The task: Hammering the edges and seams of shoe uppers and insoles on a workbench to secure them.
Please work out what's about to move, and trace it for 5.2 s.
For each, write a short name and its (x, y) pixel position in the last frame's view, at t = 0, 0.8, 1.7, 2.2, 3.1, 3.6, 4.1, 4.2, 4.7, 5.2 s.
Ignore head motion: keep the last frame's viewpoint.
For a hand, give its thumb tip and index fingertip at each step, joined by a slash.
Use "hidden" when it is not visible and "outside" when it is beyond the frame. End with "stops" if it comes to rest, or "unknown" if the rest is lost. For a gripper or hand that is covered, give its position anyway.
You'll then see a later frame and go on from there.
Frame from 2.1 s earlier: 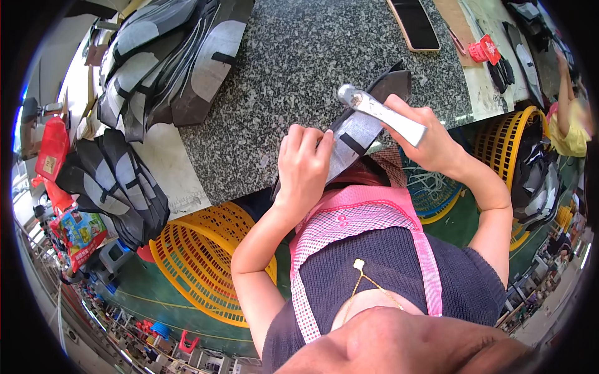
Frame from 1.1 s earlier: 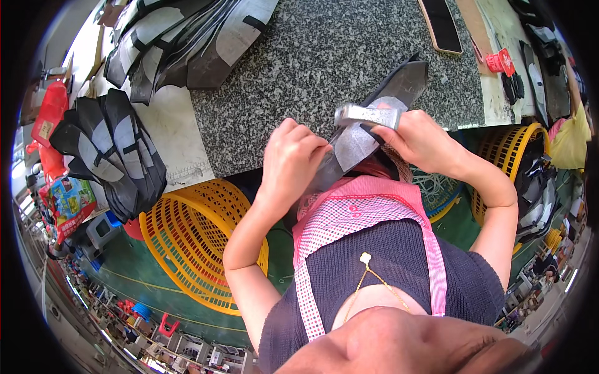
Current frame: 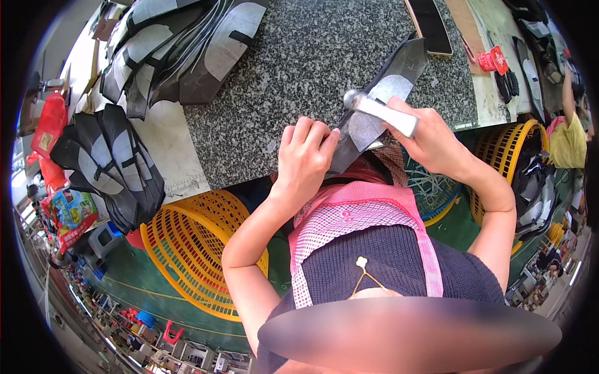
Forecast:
metal hammer with wooden handle: (385, 114) (381, 128) (364, 137) (356, 150) (412, 50) outside outside (415, 18) (407, 116) (408, 97)
black and gray shoe upper: (374, 112) (369, 112) (369, 109) (372, 108) (91, 171) (88, 165) stops
black and gray shoe upper: (231, 40) (231, 40) (231, 40) (231, 40) (231, 40) (228, 35) (336, 168) (337, 171) (322, 155) (329, 158)
left hand: (331, 145)/(337, 134) (325, 152)/(324, 144) (324, 159)/(321, 149) (357, 171)/(351, 151) (124, 172)/(108, 172) (271, 13)/(242, 8) (369, 151)/(355, 134) (371, 153)/(363, 136) (345, 125)/(346, 100) (346, 113)/(351, 106)
right hand: (389, 133)/(388, 118) (377, 144)/(379, 134) (370, 152)/(366, 136) (364, 156)/(360, 143) (410, 48)/(398, 59) outside outside outside/(405, 6) (408, 123)/(393, 110) (402, 111)/(401, 109)

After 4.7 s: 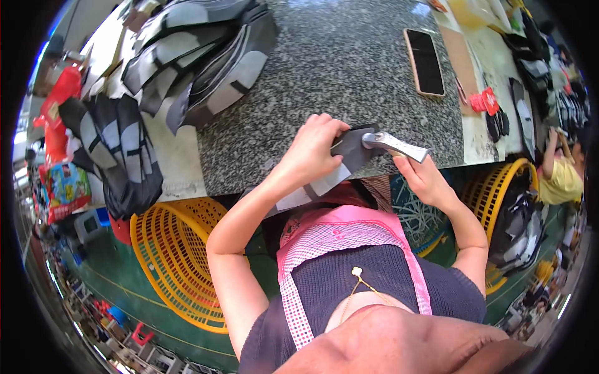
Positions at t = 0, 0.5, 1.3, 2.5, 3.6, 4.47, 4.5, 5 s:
metal hammer with wooden handle: (398, 151) (400, 134) (388, 140) (365, 169) (411, 124) (374, 148) (376, 144) (373, 157)
black and gray shoe upper: (316, 180) (322, 183) (325, 186) (326, 190) (358, 156) (348, 169) stops
left hand: (340, 155)/(344, 132) (342, 144)/(348, 138) (337, 158)/(344, 149) (326, 173)/(324, 167) (347, 147)/(348, 140) (327, 167)/(329, 160) (326, 169)/(328, 162) (325, 180)/(325, 174)
right hand: (397, 158)/(385, 145) (392, 146)/(392, 144) (390, 150)/(391, 141) (375, 174)/(376, 161) (398, 136)/(399, 129) (375, 162)/(375, 150) (377, 158)/(377, 147) (372, 170)/(369, 159)

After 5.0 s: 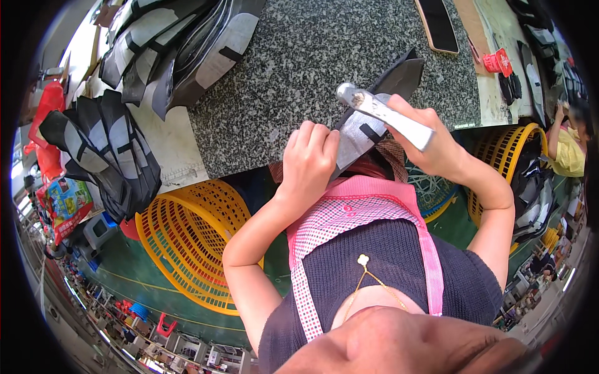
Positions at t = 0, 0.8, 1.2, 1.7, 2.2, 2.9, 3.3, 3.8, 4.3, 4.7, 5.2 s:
metal hammer with wooden handle: (387, 117) (390, 111) (379, 128) (378, 120) (373, 126) (373, 138) (372, 140) (395, 82) (422, 36) (287, 2) (212, 23)
black and gray shoe upper: (361, 133) (384, 94) (386, 94) (379, 94) (372, 97) (371, 100) (379, 96) (351, 118) (84, 162) (82, 152) (82, 152)
left hand: (335, 145)/(335, 139) (348, 117)/(344, 110) (337, 131)/(336, 122) (328, 144)/(331, 131) (326, 146)/(317, 143) (331, 151)/(325, 145) (366, 162)/(360, 140) (343, 142)/(346, 122) (113, 177)/(103, 170) (212, 77)/(196, 69) (215, 70)/(195, 72)
right hand: (388, 131)/(384, 120) (397, 125)/(398, 111) (389, 133)/(392, 120) (384, 135)/(385, 120) (381, 139)/(379, 127) (377, 146)/(376, 133) (373, 147)/(368, 133) (396, 91)/(390, 90) (418, 28)/(406, 40) (270, 14)/(271, 10) (198, 57)/(204, 35)

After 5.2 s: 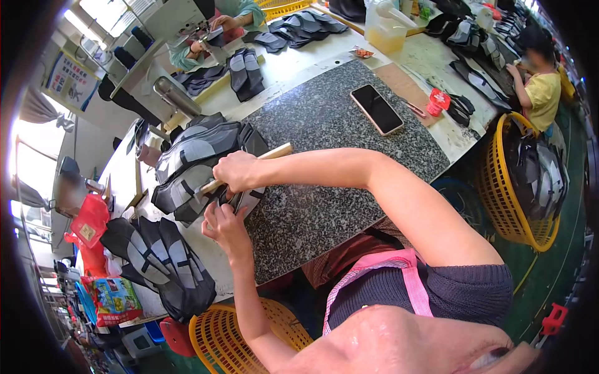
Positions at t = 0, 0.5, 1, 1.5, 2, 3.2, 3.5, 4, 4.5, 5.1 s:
metal hammer with wooden handle: (234, 174) (239, 170) (374, 159) (385, 197) (374, 176) (392, 185) (386, 189) (384, 183) (383, 185) (379, 213)
black and gray shoe upper: (243, 198) (364, 224) (336, 235) (335, 246) (337, 246) (348, 238) (350, 236) (351, 239) (353, 241) (356, 242)
left hand: (245, 209)/(231, 211) (348, 238)/(342, 224) (340, 204)/(329, 188) (345, 203)/(343, 199) (342, 207)/(346, 201) (357, 201)/(354, 197) (357, 209)/(357, 200) (354, 213)/(354, 206) (355, 218)/(353, 216) (348, 234)/(346, 228)
right hand: (231, 200)/(231, 183) (227, 198)/(231, 180) (373, 165)/(379, 177) (384, 201)/(379, 201) (374, 181)/(379, 182) (395, 189)/(398, 189) (393, 191)/(394, 189) (390, 191)/(389, 188) (387, 195)/(386, 189) (387, 216)/(387, 208)

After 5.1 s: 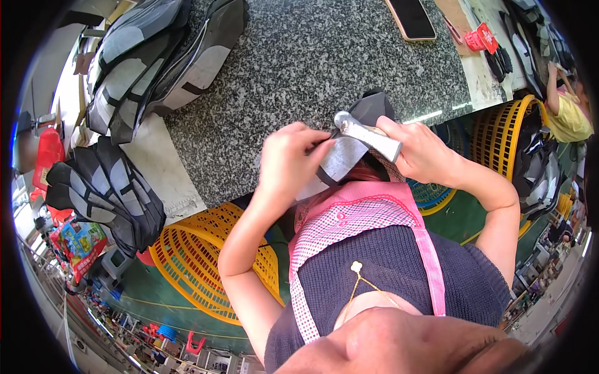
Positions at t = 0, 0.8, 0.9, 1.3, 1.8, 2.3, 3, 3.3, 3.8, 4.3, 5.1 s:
metal hammer with wooden handle: (373, 137) (388, 101) (389, 95) (384, 106) (385, 110) (360, 146) (367, 120) (376, 120) (364, 133) (364, 134) (351, 141)
black and gray shoe upper: (335, 164) (351, 132) (350, 132) (353, 130) (349, 139) (346, 142) (362, 104) (362, 109) (360, 111) (358, 111) (350, 112)
left hand: (326, 151)/(325, 143) (337, 119)/(337, 112) (336, 125)/(333, 118) (332, 134)/(336, 122) (330, 143)/(327, 139) (323, 155)/(320, 149) (333, 131)/(326, 128) (328, 141)/(329, 133) (316, 157)/(319, 142) (316, 164)/(314, 153) (313, 167)/(306, 165)
right hand: (384, 144)/(386, 133) (392, 111)/(388, 104) (393, 107)/(385, 98) (392, 116)/(396, 111) (381, 125)/(382, 115) (373, 148)/(372, 137) (380, 128)/(381, 118) (380, 130)/(381, 118) (376, 146)/(373, 131) (374, 151)/(368, 139) (365, 151)/(362, 145)

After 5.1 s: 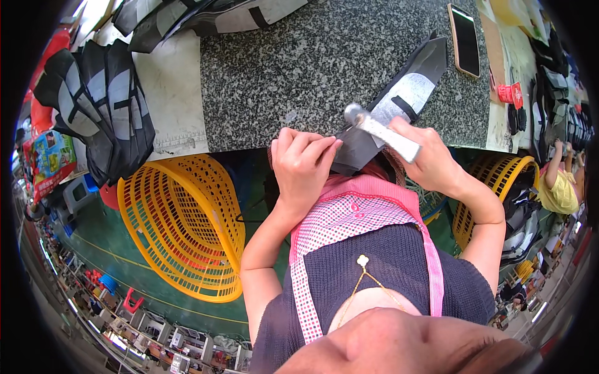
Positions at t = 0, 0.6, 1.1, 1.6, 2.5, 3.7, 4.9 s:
metal hammer with wooden handle: (386, 133) (389, 145) (372, 134) (486, 89) outside (435, 130) (442, 116)
black and gray shoe upper: (400, 106) (403, 110) (395, 105) (61, 126) (76, 107) stops
black and gray shoe upper: (255, 14) (255, 14) (255, 14) (255, 14) (270, 11) (359, 140) (361, 146)
left hand: (338, 146)/(333, 141) (340, 153)/(338, 146) (372, 157)/(376, 138) (100, 147)/(85, 134) (291, 27)/(272, 20) (385, 114)/(388, 92) (382, 117)/(382, 107)
right hand: (395, 147)/(395, 141) (390, 156)/(390, 143) (381, 147)/(370, 127) (494, 81)/(473, 81) outside (435, 137)/(429, 132) (439, 126)/(437, 127)

